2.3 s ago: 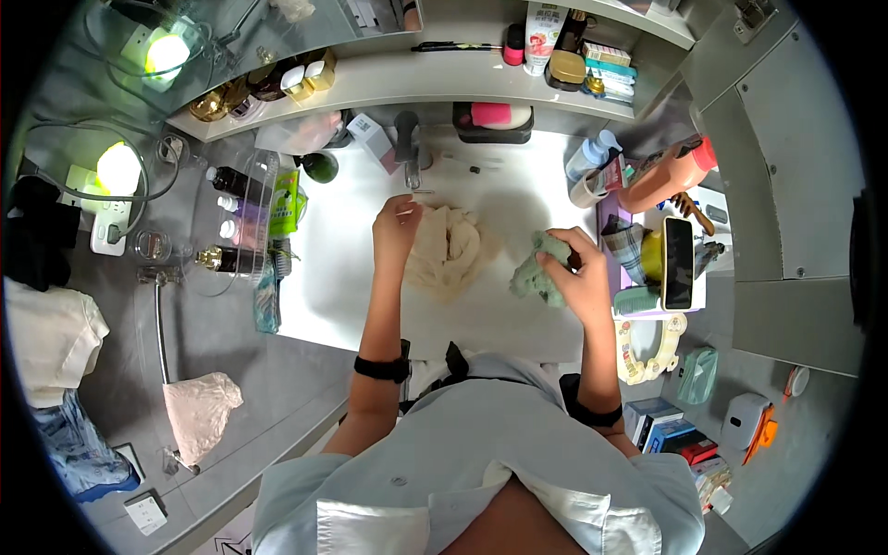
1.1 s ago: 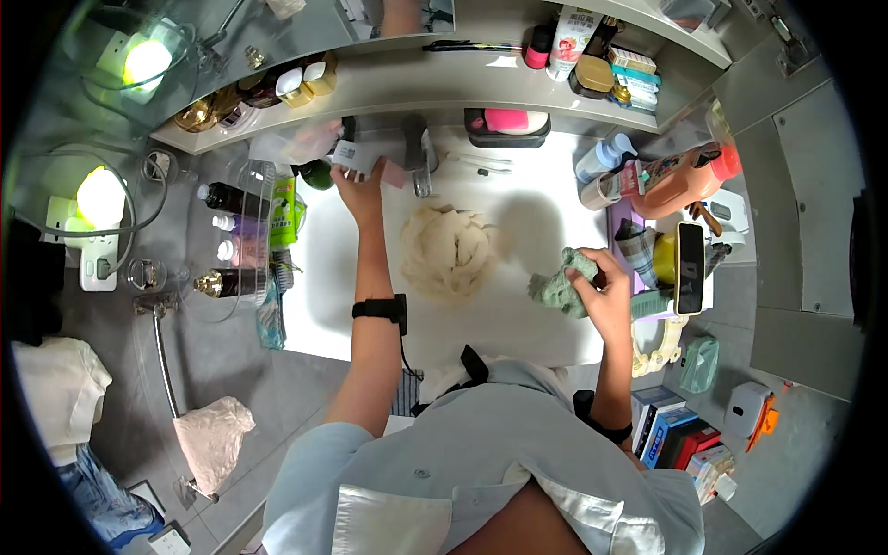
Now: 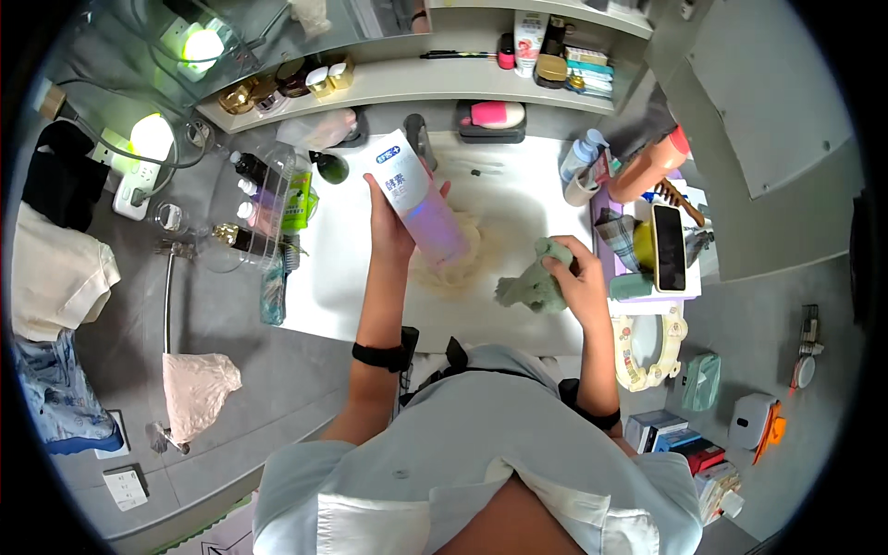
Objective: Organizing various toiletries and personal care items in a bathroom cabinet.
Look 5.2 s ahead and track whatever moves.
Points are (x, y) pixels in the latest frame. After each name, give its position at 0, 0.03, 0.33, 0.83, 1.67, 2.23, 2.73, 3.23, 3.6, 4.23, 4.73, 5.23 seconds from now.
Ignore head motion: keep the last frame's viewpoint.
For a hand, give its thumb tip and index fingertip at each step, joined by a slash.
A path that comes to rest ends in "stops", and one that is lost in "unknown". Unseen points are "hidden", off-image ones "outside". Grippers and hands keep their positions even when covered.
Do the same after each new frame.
green cleaning cloth: (536, 282) (535, 282) (535, 287) (523, 325) (515, 262) (546, 268) (600, 349) (604, 387) (608, 389) (584, 348) (550, 332) (548, 328)
tall white and pink carton: (418, 200) (423, 201) (452, 211) (488, 216) (473, 142) (440, 122) (568, 257) (589, 258) stops
left hand: (364, 173)/(409, 152) (370, 172)/(415, 151) (402, 172)/(452, 158) (433, 168)/(481, 155) (479, 193)/(469, 163) (441, 154)/(433, 140) (541, 277)/(547, 254) (569, 272)/(571, 248) (570, 269)/(575, 245) (493, 272)/(493, 262) (419, 302)/(419, 298) (393, 313)/(396, 312)
right hand: (546, 260)/(550, 245) (545, 261)/(549, 246) (558, 266)/(549, 263) (488, 298)/(493, 273) (491, 212)/(497, 190) (536, 230)/(537, 216) (579, 328)/(576, 323) (597, 363)/(596, 368) (602, 360)/(600, 365) (591, 315)/(579, 322) (544, 293)/(537, 302) (535, 292)/(531, 302)

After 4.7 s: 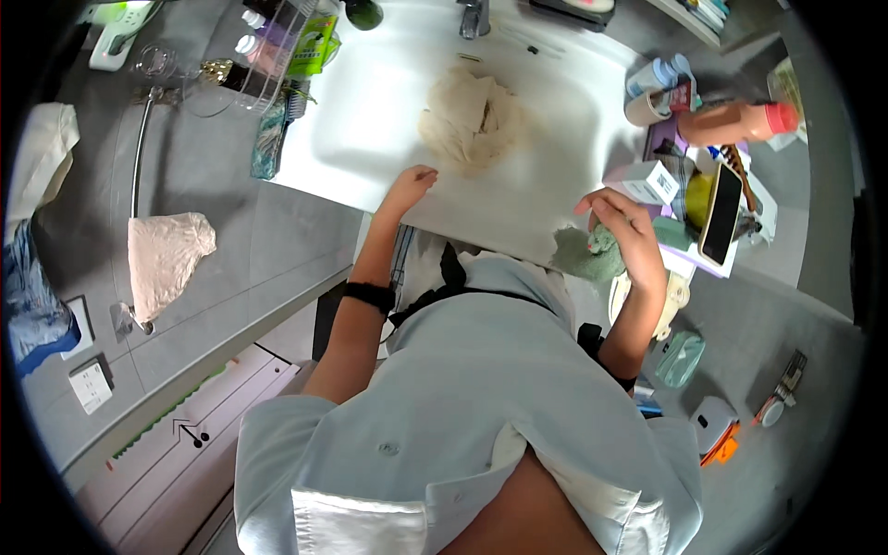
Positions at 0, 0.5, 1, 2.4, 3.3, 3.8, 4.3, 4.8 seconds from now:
green cleaning cloth: (590, 251) (589, 246) (611, 262) (622, 293) (611, 275) (604, 261) (607, 255) (629, 198)
small gold bottle with a white cap: outside outside outside outside outside outside outside (595, 163)
left hand: (434, 174)/(435, 170) (403, 180)/(406, 180) (428, 187)/(420, 181) (464, 77)/(463, 80) (441, 39)/(444, 52) outside outside (566, 178)/(563, 164)
right hand: (596, 203)/(584, 211) (587, 198)/(578, 209) (611, 214)/(598, 223) (644, 252)/(630, 252) (630, 234)/(617, 238) (622, 218)/(609, 219) (625, 212)/(611, 214) (643, 189)/(648, 165)

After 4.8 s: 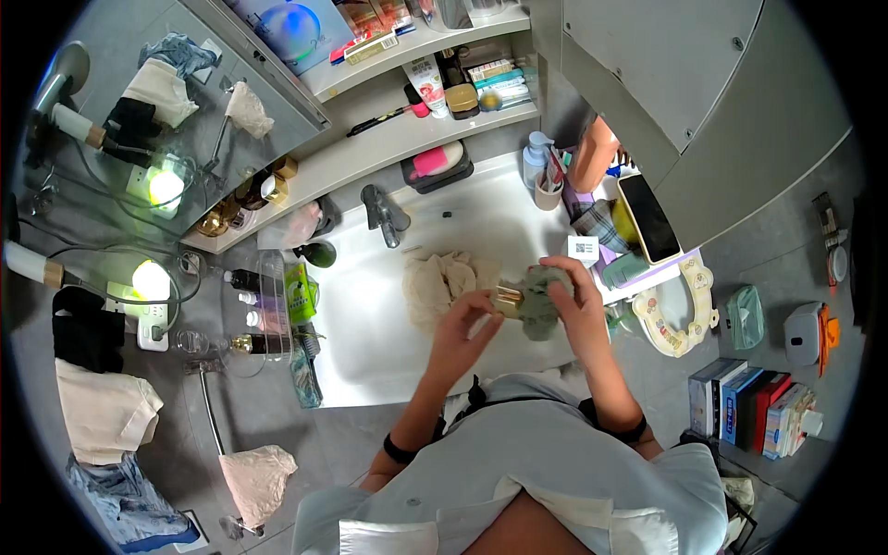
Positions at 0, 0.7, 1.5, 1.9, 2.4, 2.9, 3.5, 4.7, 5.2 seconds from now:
green cleaning cloth: (541, 300) (533, 315) (570, 326) (579, 311) (582, 319) (584, 324) (609, 319) (626, 301) (624, 300)
small gold bottle with a white cap: (505, 296) (511, 297) (551, 312) (563, 308) (564, 312) (574, 307) (595, 298) (612, 291) (611, 288)
black power bank with cable: hidden hidden hidden hidden hidden hidden hidden (295, 532) (329, 507)
left hand: (498, 316)/(490, 308) (512, 320)/(502, 317) (443, 430)/(436, 430) (433, 405)/(437, 412) (421, 401)/(429, 409) (394, 378)/(408, 382) (249, 412)/(246, 390) (318, 531)/(314, 518) (349, 525)/(341, 501)
right hand: (545, 286)/(541, 265) (518, 305)/(522, 278) (558, 300)/(555, 287) (571, 297)/(570, 274) (572, 300)/(573, 280) (577, 299)/(570, 281) (602, 290)/(591, 281) (623, 275)/(611, 271) (620, 273)/(608, 269)

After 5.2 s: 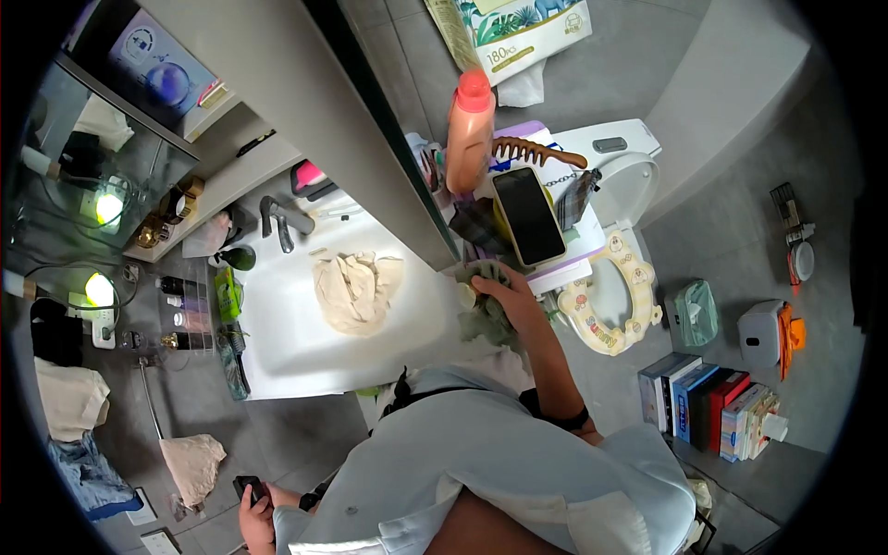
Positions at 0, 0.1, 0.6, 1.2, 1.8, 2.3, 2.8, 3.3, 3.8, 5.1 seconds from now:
green cleaning cloth: (484, 305) (486, 306) (486, 308) (478, 314) (472, 320) (466, 315) (462, 307) (462, 304) (460, 324) (463, 330)
small gold bottle with a white cap: (468, 293) (469, 294) (470, 293) (461, 300) (454, 300) (450, 297) (446, 292) (438, 296) (437, 313) (437, 317)
black power bank with cable: (250, 490) (250, 488) (275, 489) (273, 458) (275, 421) (275, 422) (283, 418) (323, 430) hidden hidden
left hand: (269, 508)/(259, 485) (264, 507)/(253, 484) (297, 513)/(294, 509) (262, 470)/(256, 446) (245, 436)/(251, 411) (248, 437)/(252, 417) (256, 425)/(263, 412) (302, 420)/(308, 412) (385, 422)/(375, 417) (404, 428)/(391, 423)
right hand: (476, 277)/(469, 273) (478, 276)/(470, 272) (477, 276)/(470, 271) (465, 281)/(457, 276) (455, 283)/(450, 276) (451, 278)/(444, 273) (446, 274)/(443, 271) (441, 277)/(438, 273) (439, 297)/(439, 294) (438, 304)/(445, 293)

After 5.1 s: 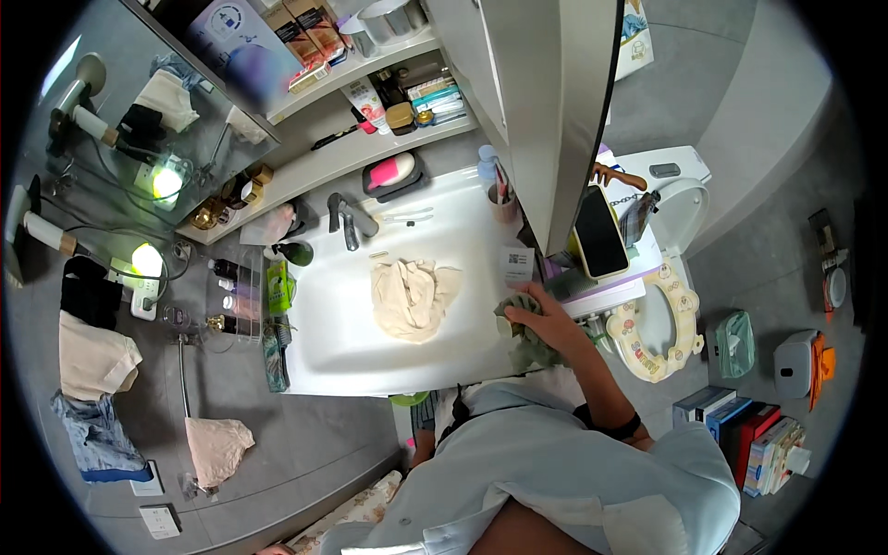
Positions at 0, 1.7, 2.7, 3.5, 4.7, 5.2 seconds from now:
green cleaning cloth: (529, 337) (533, 330) (536, 318) (444, 306) (451, 319) (451, 319)
small gold bottle with a white cap: (505, 323) (514, 314) (514, 301) (413, 278) (436, 304) (436, 304)
black power bank with cable: hidden (375, 458) (310, 450) (321, 413) (517, 356) (661, 341)
left hand: (441, 439)/(428, 433) (358, 444)/(363, 448) (294, 458)/(294, 446) (291, 408)/(306, 386) (502, 316)/(529, 317) (532, 307)/(548, 309)
right hand: (508, 309)/(514, 301) (501, 324)/(518, 320) (494, 313)/(511, 307) (397, 307)/(392, 272) (512, 340)/(528, 304) (658, 330)/(682, 290)

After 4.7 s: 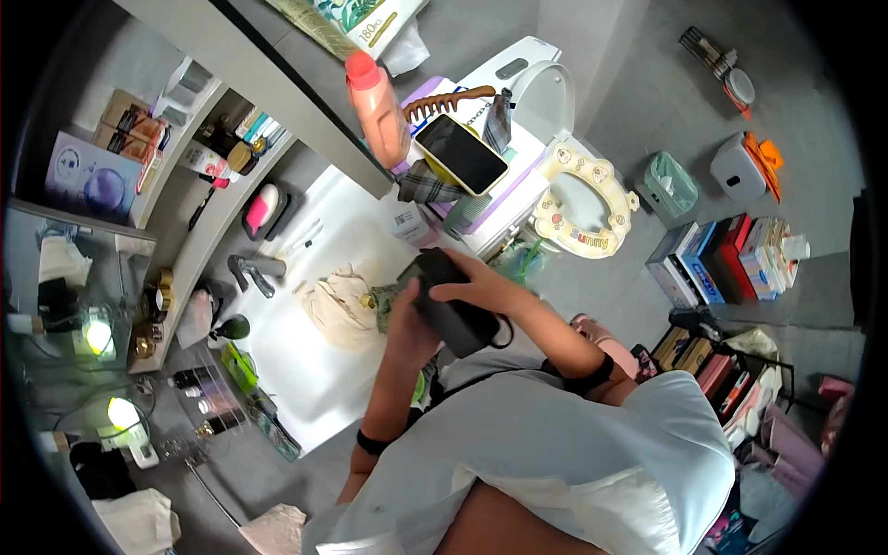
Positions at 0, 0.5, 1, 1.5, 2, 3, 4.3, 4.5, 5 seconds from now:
black power bank with cable: (450, 302) (573, 212) (499, 140) (491, 136) (485, 131) (496, 126) stops
left hand: (409, 276)/(438, 263) (436, 252)/(454, 245) (459, 177)/(467, 182) (465, 171)/(469, 168) (462, 164)/(465, 161) (458, 148)/(460, 146) (477, 152)/(478, 153) (471, 154)/(472, 155) (468, 160)/(469, 162)
right hand: (429, 292)/(431, 252) (559, 205)/(565, 157) (486, 140)/(490, 105) (477, 133)/(482, 105) (483, 105)/(485, 78) (500, 153)/(508, 171) (501, 165)/(509, 190) (497, 166)/(505, 191) (492, 170)/(500, 195)

